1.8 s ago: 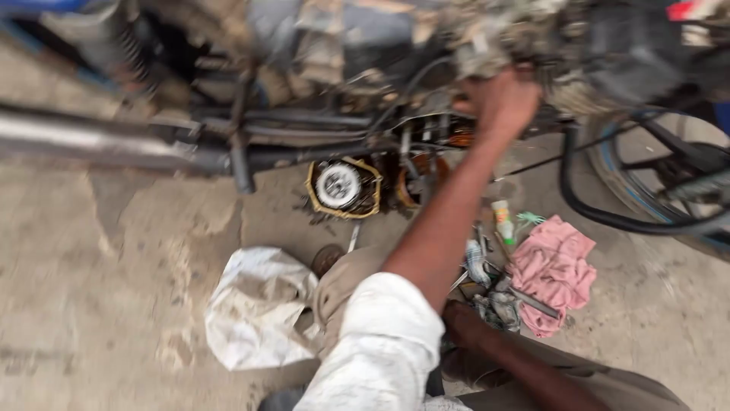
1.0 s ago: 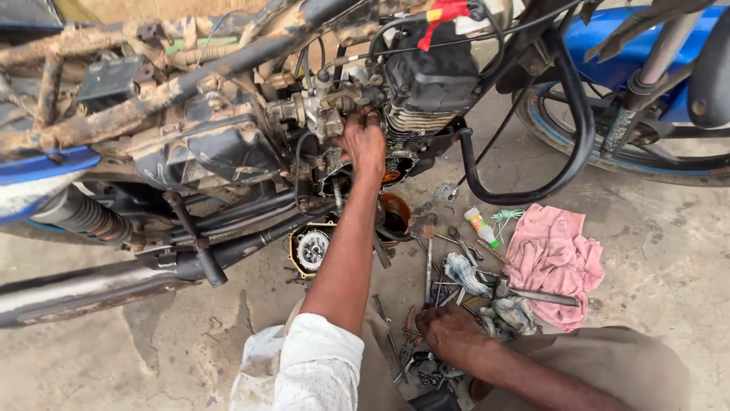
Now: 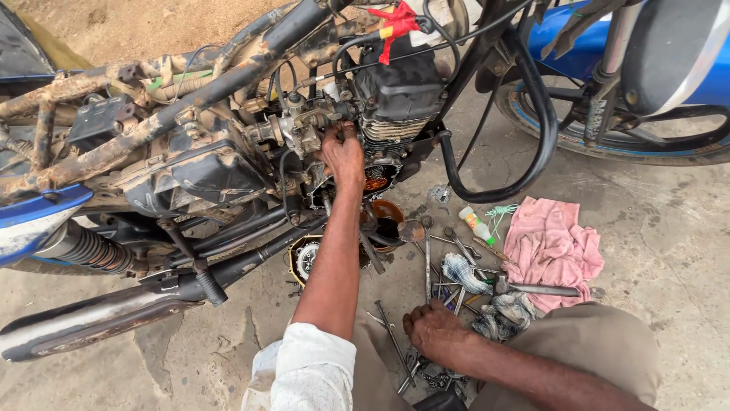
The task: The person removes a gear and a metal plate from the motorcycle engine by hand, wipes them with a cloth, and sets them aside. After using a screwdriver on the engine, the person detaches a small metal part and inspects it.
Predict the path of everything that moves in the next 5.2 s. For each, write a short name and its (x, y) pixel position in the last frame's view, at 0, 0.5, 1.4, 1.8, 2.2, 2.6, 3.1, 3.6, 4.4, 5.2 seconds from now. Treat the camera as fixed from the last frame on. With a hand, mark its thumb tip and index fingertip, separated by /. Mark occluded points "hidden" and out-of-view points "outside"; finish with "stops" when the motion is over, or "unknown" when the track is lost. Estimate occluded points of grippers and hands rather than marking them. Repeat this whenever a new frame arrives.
blue and white checkered cloth: (490, 300) (490, 300) (490, 300) (490, 300) (490, 300) (490, 300) (490, 300) (468, 303) (450, 280) (603, 250)
left hand: (350, 126)/(347, 125) (352, 124)/(350, 124) (348, 120)/(347, 122) (348, 123)/(347, 121) (349, 120)/(349, 122) (344, 116)/(346, 117) (342, 113)/(341, 112) (372, 138)/(362, 136) (359, 176)/(353, 171) (360, 130)/(355, 124)
right hand: (432, 342)/(415, 320) (423, 346)/(412, 324) (398, 333)/(396, 312) (403, 329)/(393, 311) (398, 336)/(391, 308) (406, 330)/(399, 310) (406, 325)/(401, 311) (490, 291)/(489, 284) (447, 275)/(455, 265) (615, 220)/(620, 209)

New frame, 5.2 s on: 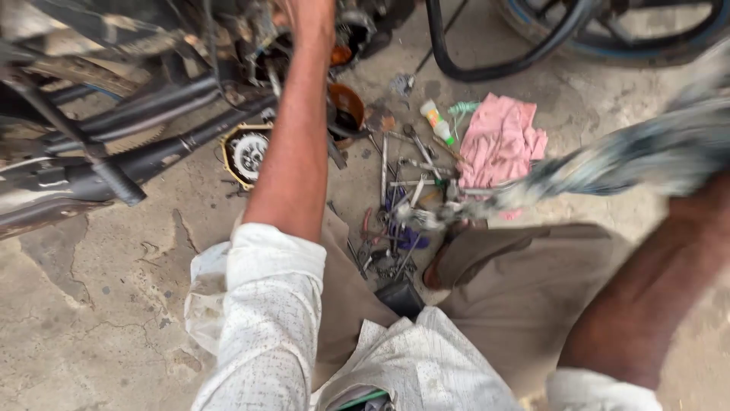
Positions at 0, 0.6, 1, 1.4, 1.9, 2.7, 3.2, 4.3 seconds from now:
blue and white checkered cloth: (605, 166) (578, 87) (386, 219) (379, 207) (379, 206) (398, 183) (414, 167) (363, 200)
left hand: (337, 5)/outside outside outside outside outside (298, 5)/outside (420, 185)/(433, 197) (355, 203)/(371, 207)
right hand: (627, 132)/(634, 120) (598, 83)/(618, 64) (381, 231)/(380, 212) (401, 223)/(378, 210) (400, 221)/(381, 207) (414, 166)/(400, 147) (411, 122)/(412, 146) (356, 225)/(360, 173)

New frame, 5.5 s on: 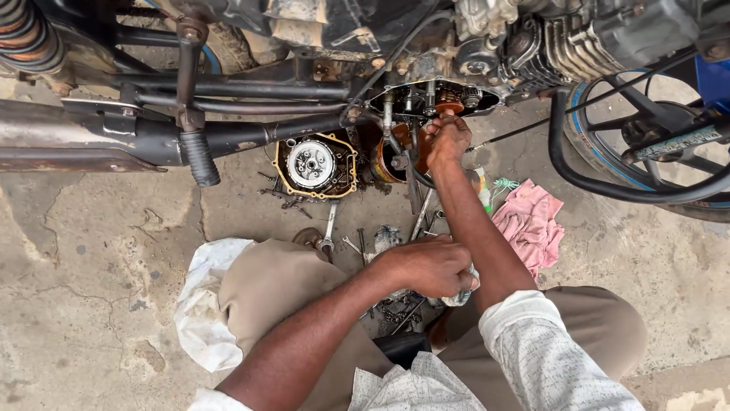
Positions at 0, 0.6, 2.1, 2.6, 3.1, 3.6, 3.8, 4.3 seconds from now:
left hand: (469, 284)/(437, 283) (463, 285)/(432, 286) (461, 279)/(434, 285) (461, 281)/(434, 287) (460, 282)/(434, 288) (457, 282)/(432, 290) (457, 285)/(431, 290) (455, 290)/(429, 289)

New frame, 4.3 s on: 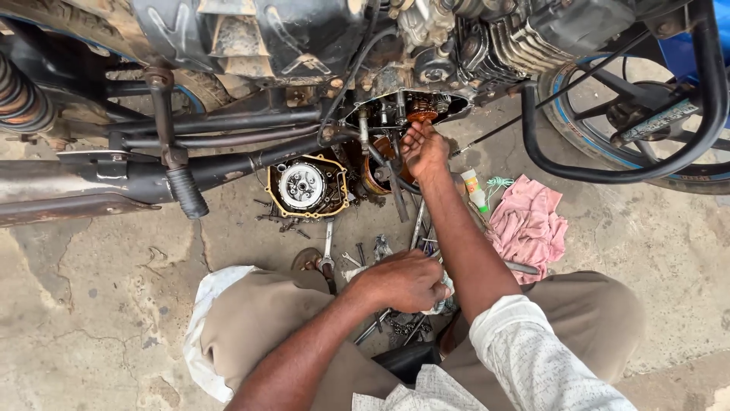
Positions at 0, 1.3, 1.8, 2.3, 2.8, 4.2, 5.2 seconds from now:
right hand: (428, 122)/(415, 127) (421, 122)/(413, 126) (421, 122)/(412, 125) (413, 122)/(416, 120) (420, 117)/(415, 122) (434, 111)/(417, 124) (415, 130)/(416, 132)

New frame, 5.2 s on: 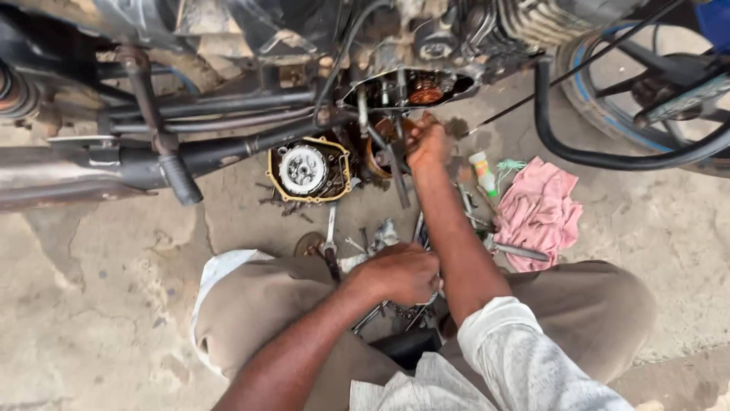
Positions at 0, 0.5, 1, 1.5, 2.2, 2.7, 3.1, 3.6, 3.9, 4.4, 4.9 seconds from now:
orange gear with metal shaft: (425, 95) (432, 105) (434, 104) (433, 112) (434, 104) (434, 111) (431, 120) (447, 164) (505, 237) (571, 324) (551, 290)
blue and white checkered cloth: (435, 291) (383, 247) (376, 251) (376, 251) (375, 250) (375, 249) (375, 248) (436, 291) (449, 300) (451, 303) (461, 288)
left hand: (435, 289)/(421, 287) (432, 289)/(417, 291) (435, 292)/(423, 289) (438, 292)/(426, 295) (431, 292)/(423, 294) (434, 291)/(425, 293) (429, 291)/(423, 292) (430, 281)/(412, 280) (426, 282)/(409, 278) (426, 291)/(407, 289) (457, 257)/(460, 253)
right hand: (428, 116)/(429, 118) (417, 110)/(443, 110) (420, 110)/(439, 108) (419, 119)/(441, 112) (422, 113)/(438, 107) (417, 118)/(449, 104) (411, 123)/(447, 112) (440, 180)/(462, 144) (538, 275)/(494, 203) (634, 372)/(554, 288) (595, 350)/(543, 257)

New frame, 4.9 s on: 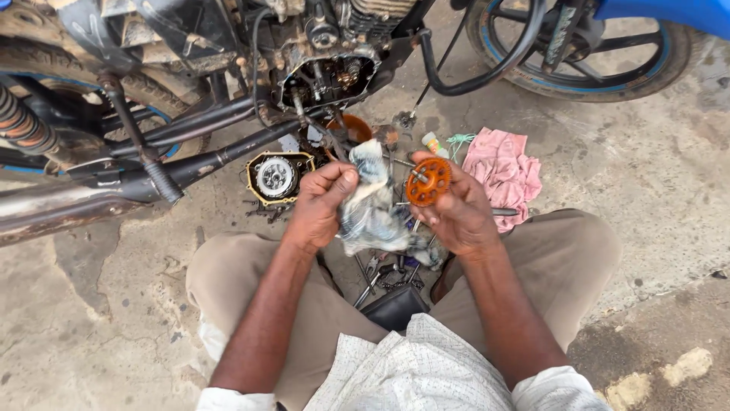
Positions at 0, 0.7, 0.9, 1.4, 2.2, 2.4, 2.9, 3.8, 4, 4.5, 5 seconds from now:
orange gear with metal shaft: (429, 182) (408, 192) (398, 190) (418, 191) (416, 194) (418, 193) (413, 192) (407, 194) (409, 193) (414, 193) (415, 188)
blue and white checkered cloth: (372, 205) (392, 206) (386, 214) stops
left hand: (358, 179)/(364, 178) (393, 191)/(391, 181) (387, 190)/(384, 179) (389, 194)/(387, 183) (391, 193)/(389, 183) (392, 193)/(391, 183) (391, 192)/(389, 182) (386, 189)/(384, 180) stops
right hand: (448, 201)/(417, 159) (426, 184)/(409, 191) (403, 215)/(414, 160) (428, 202)/(417, 172) (440, 190)/(412, 177) (443, 188)/(415, 176) (426, 201)/(413, 170) (413, 207)/(415, 181) (417, 202)/(416, 186) (424, 193)/(415, 186) (429, 188)/(418, 184)

